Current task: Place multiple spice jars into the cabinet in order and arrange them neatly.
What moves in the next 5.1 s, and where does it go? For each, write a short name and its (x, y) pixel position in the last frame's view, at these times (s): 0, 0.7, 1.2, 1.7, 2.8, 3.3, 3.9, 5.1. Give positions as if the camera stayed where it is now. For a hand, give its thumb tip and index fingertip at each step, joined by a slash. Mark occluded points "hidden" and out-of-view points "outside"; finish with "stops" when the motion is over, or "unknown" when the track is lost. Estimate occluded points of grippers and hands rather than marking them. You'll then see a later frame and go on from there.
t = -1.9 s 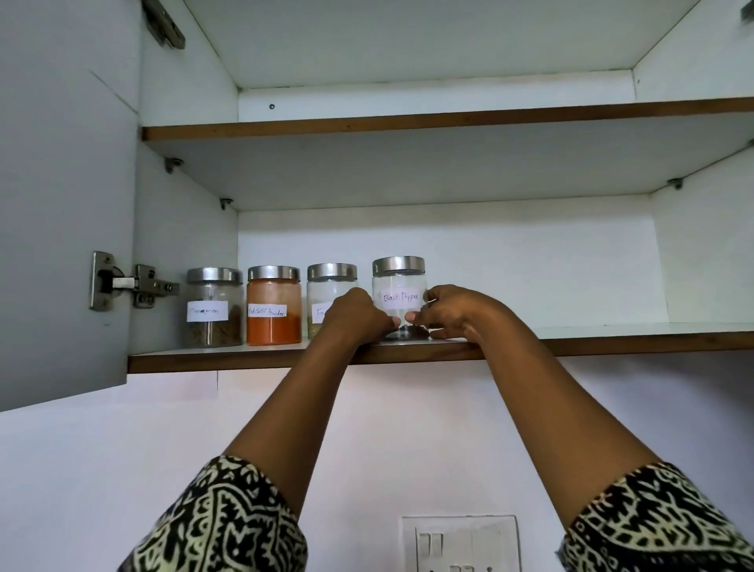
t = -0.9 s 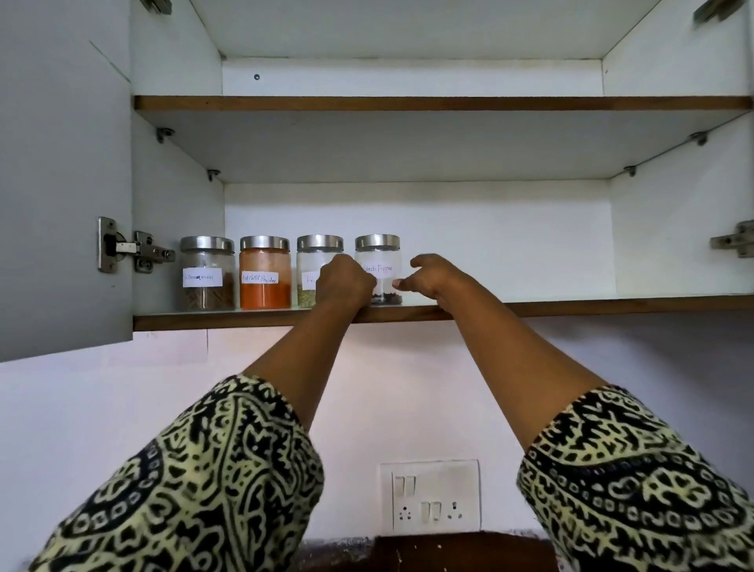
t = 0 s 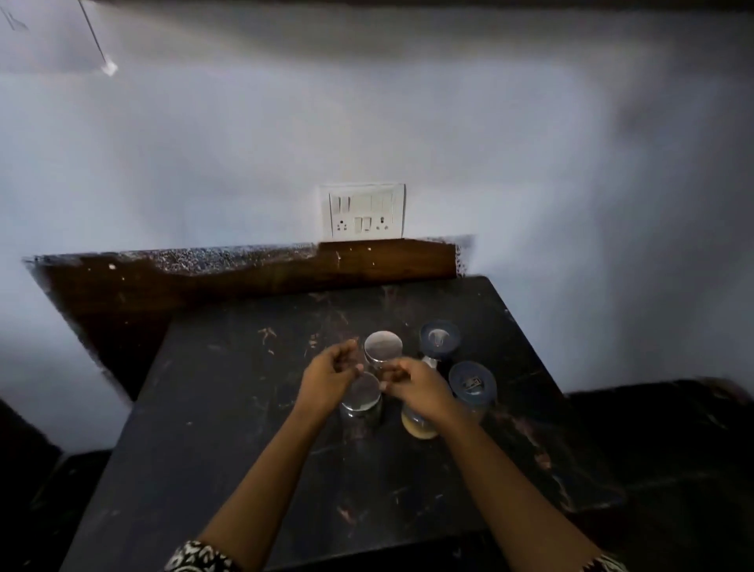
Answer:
steel-lidded cloves jar: (362, 407) (354, 399) (364, 291) (412, 140) outside outside outside outside
left hand: (359, 371)/(355, 347) (366, 415)/(343, 378) (369, 275)/(345, 259) (423, 129)/(369, 99) (429, 22)/(422, 23) outside outside outside
right hand: (379, 390)/(379, 370) (375, 413)/(369, 387) (380, 308)/(389, 269) (429, 157)/(417, 144) (436, 13)/outside outside outside outside

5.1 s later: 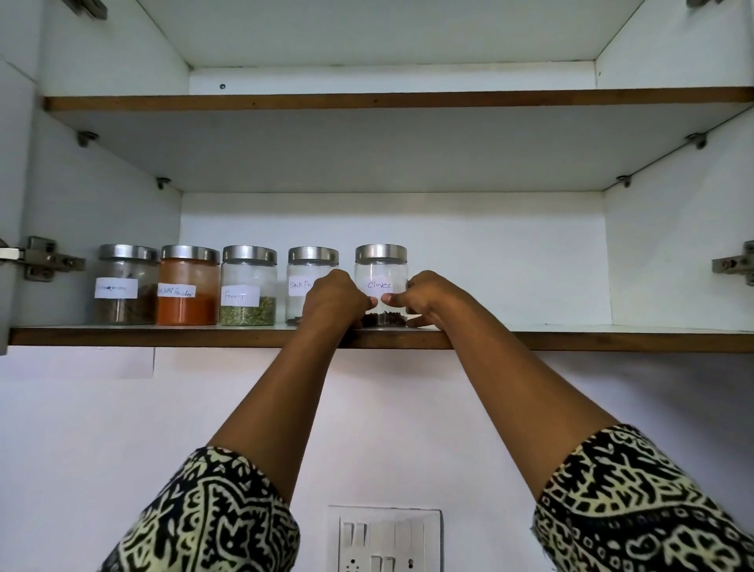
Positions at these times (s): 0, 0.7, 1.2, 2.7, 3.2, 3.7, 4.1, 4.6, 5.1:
steel-lidded cinnamon jar: outside outside outside outside outside (550, 511) (629, 459) (678, 428) (717, 388)
left hand: (375, 299)/(352, 301) (371, 308)/(365, 291) outside outside outside/(374, 539) (570, 514)/(511, 431) (618, 473)/(558, 403) (604, 433)/(567, 379) (636, 407)/(596, 350)
right hand: (377, 299)/(396, 297) (380, 309)/(403, 282) outside outside outside/(459, 563) outside/(575, 415) (639, 522)/(621, 406) (685, 510)/(682, 385) (744, 468)/(686, 380)

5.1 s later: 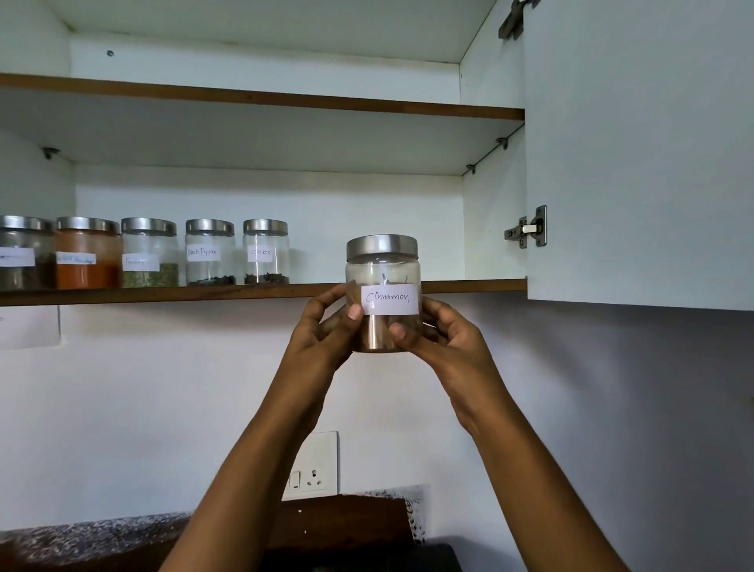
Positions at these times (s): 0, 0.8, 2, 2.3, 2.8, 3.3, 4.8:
steel-lidded cinnamon jar: (384, 294) (336, 221) (318, 251) stops
left hand: (359, 308)/(359, 283) (326, 240)/(324, 220) (305, 269)/(293, 267) (297, 270)/(292, 268) (313, 323)/(309, 300) outside outside
right hand: (393, 330)/(402, 297) (336, 247)/(352, 233) (315, 272)/(327, 268) (313, 273)/(328, 271) (312, 330)/(321, 311) outside outside

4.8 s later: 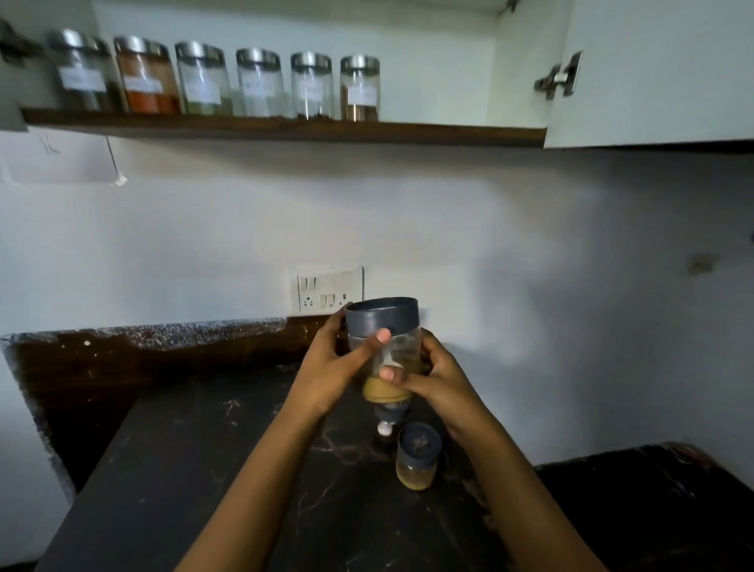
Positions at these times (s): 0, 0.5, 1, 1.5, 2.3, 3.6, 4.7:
grey-lidded garam masala jar: (385, 350) (416, 284) (454, 242) (469, 197) (475, 156) (409, 97) (406, 97)
left hand: (390, 338)/(370, 311) (407, 273)/(402, 256) (447, 239)/(443, 245) (447, 202)/(449, 196) (467, 171)/(453, 157) (397, 110)/(384, 105) (414, 279)/(413, 271)
right hand: (377, 372)/(392, 330) (429, 304)/(428, 267) (464, 258)/(462, 227) (499, 202)/(483, 200) (481, 176)/(486, 154) (403, 121)/(416, 116) (435, 282)/(435, 270)

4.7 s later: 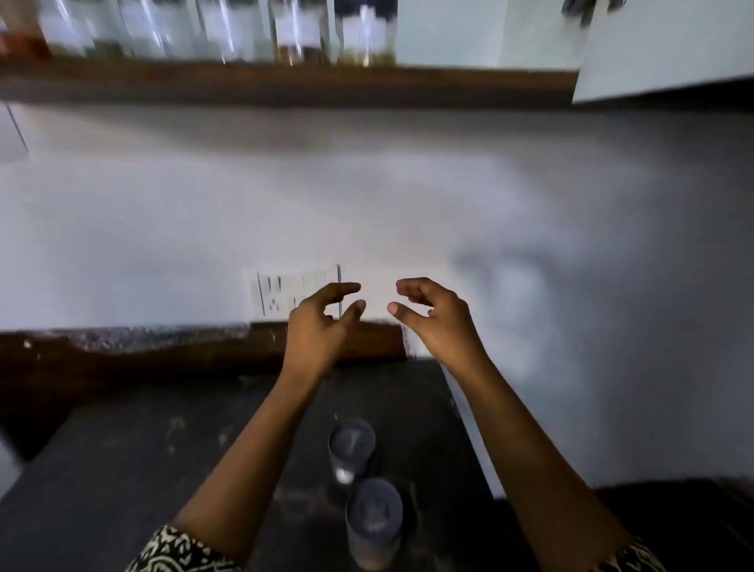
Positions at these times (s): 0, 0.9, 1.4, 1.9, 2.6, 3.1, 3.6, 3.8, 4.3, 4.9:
grey-lidded coriander powder jar: (375, 524) (364, 501) (347, 361) (320, 241) (316, 169) (335, 139) (377, 128) (399, 98) outside (440, 16)
left hand: (360, 300)/(361, 286) (373, 538)/(358, 474) (358, 375)/(344, 334) (351, 248)/(323, 217) (306, 182)/(325, 177) (304, 156)/(314, 157) (365, 158)/(355, 132) (388, 141)/(374, 104) (441, 3)/(432, 9) (437, 40)/(410, 57)
right hand: (388, 306)/(393, 286) (369, 542)/(384, 469) (373, 374)/(381, 331) (330, 284)/(367, 209) (312, 198)/(356, 165) (343, 181)/(377, 151) (385, 172)/(422, 144) (411, 150)/(442, 111) (455, 16)/outside (443, 52)/(461, 45)

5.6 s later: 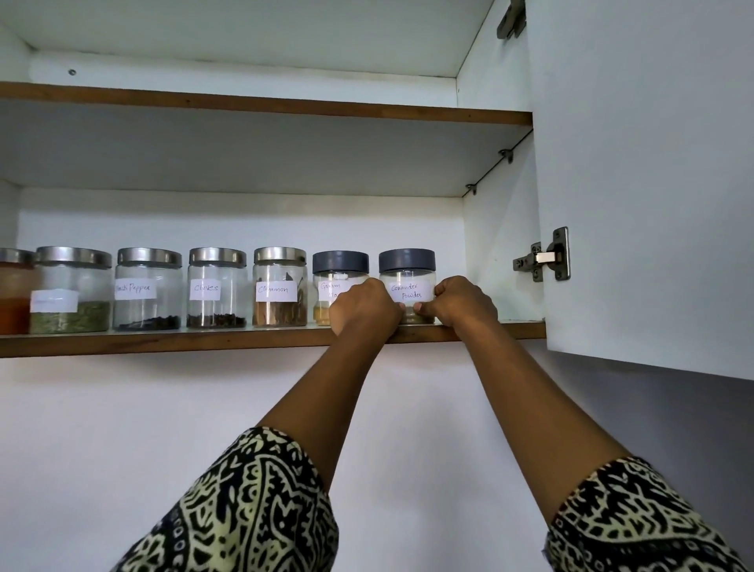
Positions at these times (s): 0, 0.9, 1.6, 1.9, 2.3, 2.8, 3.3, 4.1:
grey-lidded black pepper jar: outside outside outside outside outside (378, 547) (404, 504) (433, 455)
left hand: (398, 302)/(379, 300) (370, 552)/(376, 515) outside outside outside (420, 552)/(361, 482) (412, 500)/(378, 472) (394, 457)/(387, 428)
right hand: (412, 305)/(433, 302) (396, 571)/(401, 520) outside outside outside outside/(412, 499) (409, 544)/(441, 458) (408, 478)/(458, 431)

